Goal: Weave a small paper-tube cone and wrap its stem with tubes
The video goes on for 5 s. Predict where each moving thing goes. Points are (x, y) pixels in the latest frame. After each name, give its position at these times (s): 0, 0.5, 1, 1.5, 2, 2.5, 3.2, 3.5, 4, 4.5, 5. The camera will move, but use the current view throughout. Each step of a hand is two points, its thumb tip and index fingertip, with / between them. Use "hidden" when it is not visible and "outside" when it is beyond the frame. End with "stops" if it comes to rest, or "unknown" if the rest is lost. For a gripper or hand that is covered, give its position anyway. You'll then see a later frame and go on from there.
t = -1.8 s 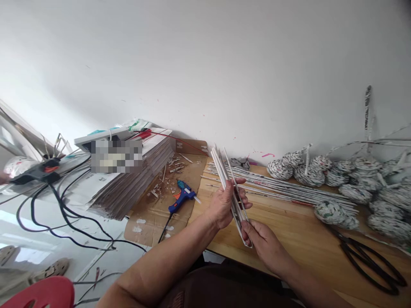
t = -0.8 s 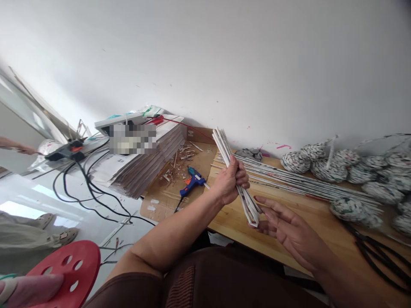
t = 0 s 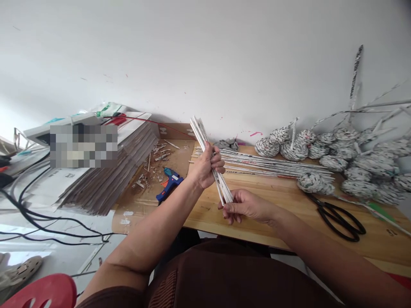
bundle of folded white paper tubes: (211, 161) (221, 155) (218, 156) (219, 158) (228, 144) (228, 148) (226, 149) (227, 150) (229, 152) (239, 143) (234, 146)
left hand: (208, 137)/(217, 152) (220, 134)/(229, 147) (215, 138)/(225, 149) (218, 139)/(226, 150) (240, 163)/(239, 158) (241, 167)/(238, 164) (236, 171)/(237, 161) (235, 171)/(235, 163) (237, 172)/(239, 163) (233, 160)/(232, 157) (230, 155)/(229, 157)
right hand: (222, 208)/(221, 209) (219, 193)/(221, 201) (224, 189)/(222, 199) (225, 187)/(221, 193) (229, 175)/(230, 181) (231, 175)/(228, 181) (232, 176)/(228, 179) (231, 176)/(230, 177) (236, 178)/(234, 173) (235, 168)/(235, 171) (235, 169)/(237, 175)

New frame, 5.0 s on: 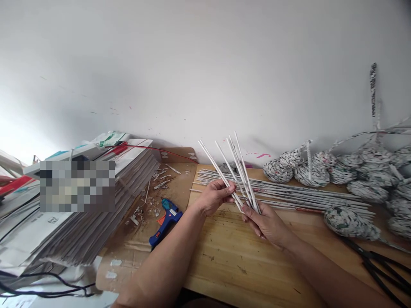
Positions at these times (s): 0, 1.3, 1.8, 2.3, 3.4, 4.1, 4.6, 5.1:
bundle of folded white paper tubes: (239, 175) (242, 177) (242, 173) (240, 179) (237, 178) (279, 171) (254, 174) (244, 177)
left hand: (235, 188)/(234, 188) (226, 177)/(233, 182) (234, 180)/(233, 183) (241, 188)/(232, 191) (243, 187)/(243, 196) (243, 191)/(243, 189) (241, 189)/(242, 188) (236, 181)/(241, 186)
right hand: (242, 205)/(244, 211) (239, 208)/(240, 210) (245, 204)/(241, 211) (245, 200)/(236, 207) (238, 208)/(240, 212) (254, 196)/(250, 201) (241, 205)/(242, 209) (240, 207)/(239, 213)

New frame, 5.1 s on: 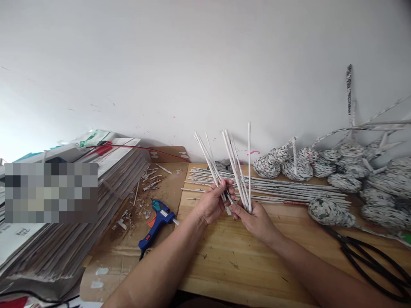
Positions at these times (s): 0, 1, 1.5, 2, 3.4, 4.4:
bundle of folded white paper tubes: (235, 174) (238, 169) (237, 169) (233, 172) (236, 170) (219, 168)
left hand: (227, 179)/(232, 183) (224, 178)/(232, 180) (221, 178)/(232, 181) (224, 178)/(231, 186) (238, 191)/(237, 187) (241, 191)/(236, 188)
right hand: (231, 204)/(231, 210) (231, 208)/(237, 202) (233, 205)/(235, 198) (230, 211)/(230, 198) (237, 203)/(236, 201) (231, 208)/(234, 210)

